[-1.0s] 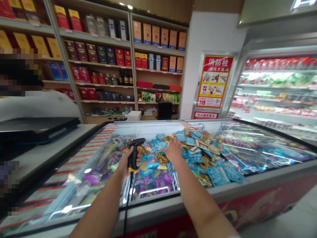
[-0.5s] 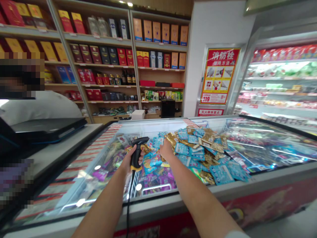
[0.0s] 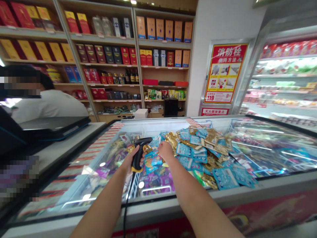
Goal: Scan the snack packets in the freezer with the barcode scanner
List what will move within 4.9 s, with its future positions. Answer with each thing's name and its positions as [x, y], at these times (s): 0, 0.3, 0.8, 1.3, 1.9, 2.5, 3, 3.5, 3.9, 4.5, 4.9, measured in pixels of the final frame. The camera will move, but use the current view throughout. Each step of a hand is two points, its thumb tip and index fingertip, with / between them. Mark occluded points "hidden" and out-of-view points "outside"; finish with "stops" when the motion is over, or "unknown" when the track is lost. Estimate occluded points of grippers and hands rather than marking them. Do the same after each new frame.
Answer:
blue snack packet: [157, 142] [156, 141] [156, 142] [150, 143] hidden hidden hidden hidden hidden hidden hidden
gold snack packet: hidden hidden hidden hidden [170, 140] [163, 143] [161, 143] [160, 144] [161, 143] [154, 144] hidden
right hand: [161, 145]/[159, 148] [160, 145]/[159, 148] [160, 145]/[159, 149] [155, 146]/[153, 144] [172, 144]/[172, 143] [168, 145]/[170, 139] [167, 146]/[171, 138] [168, 142]/[166, 145] [167, 144]/[165, 146] [158, 145]/[156, 141] [166, 143]/[165, 138]

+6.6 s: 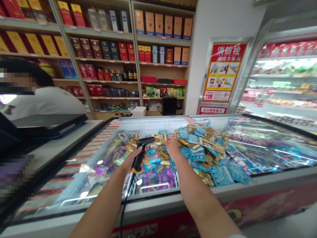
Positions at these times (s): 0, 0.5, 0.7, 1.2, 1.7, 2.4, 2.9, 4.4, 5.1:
left hand: [142, 147]/[145, 154] [143, 148]/[145, 153] [143, 148]/[146, 152] [141, 147]/[146, 148] [138, 147]/[145, 150] [140, 146]/[147, 148] [141, 146]/[147, 148] [144, 148]/[149, 150] [145, 149]/[148, 153]
right hand: [166, 142]/[165, 141] [165, 142]/[164, 143] [165, 142]/[164, 143] [166, 140]/[165, 139] [153, 142]/[155, 140] [164, 141]/[164, 135] [165, 145]/[163, 145] [169, 143]/[168, 142] [168, 143]/[167, 143]

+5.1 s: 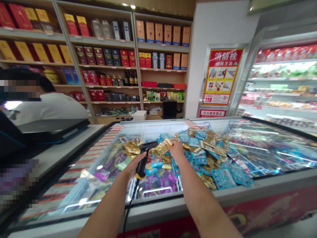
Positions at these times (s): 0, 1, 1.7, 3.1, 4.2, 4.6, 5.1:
black and yellow barcode scanner: [144, 157] [150, 155] [150, 157] [149, 156] [150, 157] [150, 157] [145, 153]
gold snack packet: [162, 148] [165, 142] [166, 141] hidden hidden hidden hidden
blue snack packet: hidden hidden hidden hidden [167, 142] [167, 141] [155, 147]
left hand: [147, 153]/[150, 157] [153, 150]/[157, 153] [153, 151]/[157, 155] [152, 150]/[156, 151] [153, 152]/[156, 155] [153, 151]/[156, 155] [146, 148]/[150, 150]
right hand: [170, 146]/[169, 146] [170, 144]/[169, 141] [171, 143]/[171, 140] [163, 149]/[163, 149] [169, 146]/[171, 141] [170, 144]/[171, 140] [156, 147]/[158, 144]

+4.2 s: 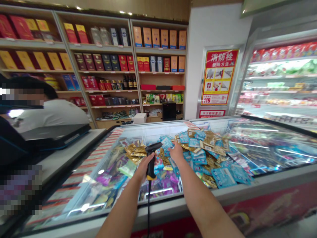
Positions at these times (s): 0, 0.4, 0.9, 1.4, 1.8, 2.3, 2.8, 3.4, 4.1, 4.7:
black and yellow barcode scanner: [151, 159] [151, 159] [146, 156] [146, 156] [146, 155] [148, 153] [143, 152] [138, 156] [141, 159] [141, 159]
blue snack packet: [167, 143] [167, 143] [155, 149] hidden hidden hidden hidden hidden hidden hidden
left hand: [154, 154]/[157, 156] [154, 153]/[157, 157] [147, 150]/[151, 152] [148, 150]/[151, 153] [148, 150]/[151, 151] [149, 147]/[153, 147] [143, 146]/[145, 148] [139, 150]/[143, 153] [144, 152]/[148, 155] [144, 153]/[148, 156]
right hand: [169, 148]/[171, 143] [170, 146]/[172, 141] [157, 149]/[158, 146] [156, 151]/[154, 148] [166, 149]/[168, 148] [170, 146]/[167, 146] [161, 149]/[160, 151] [163, 151]/[166, 140] [163, 151]/[164, 147] [163, 150]/[164, 147]

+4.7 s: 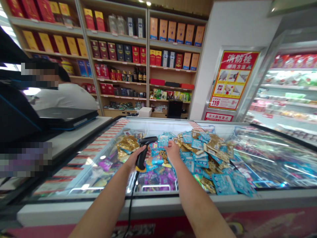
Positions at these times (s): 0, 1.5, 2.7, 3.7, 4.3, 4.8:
blue snack packet: hidden hidden [168, 139] [166, 141] [165, 141] [158, 155]
right hand: [165, 147]/[166, 144] [169, 153]/[172, 149] [169, 141]/[170, 144] [170, 145]/[168, 144] [167, 144]/[167, 141] [160, 151]/[157, 147]

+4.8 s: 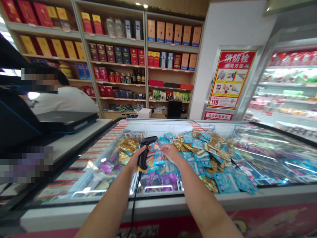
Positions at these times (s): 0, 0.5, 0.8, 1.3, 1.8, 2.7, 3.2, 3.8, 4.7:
blue snack packet: hidden [169, 162] [168, 152] [171, 140] [165, 148] [166, 148] [164, 145] hidden hidden
right hand: [161, 151]/[158, 148] [171, 168]/[168, 158] [168, 152]/[168, 145] [174, 143]/[175, 143] [169, 147]/[169, 144] [171, 145]/[171, 142] [167, 145]/[164, 143] [159, 152]/[160, 148] [168, 145]/[169, 144]

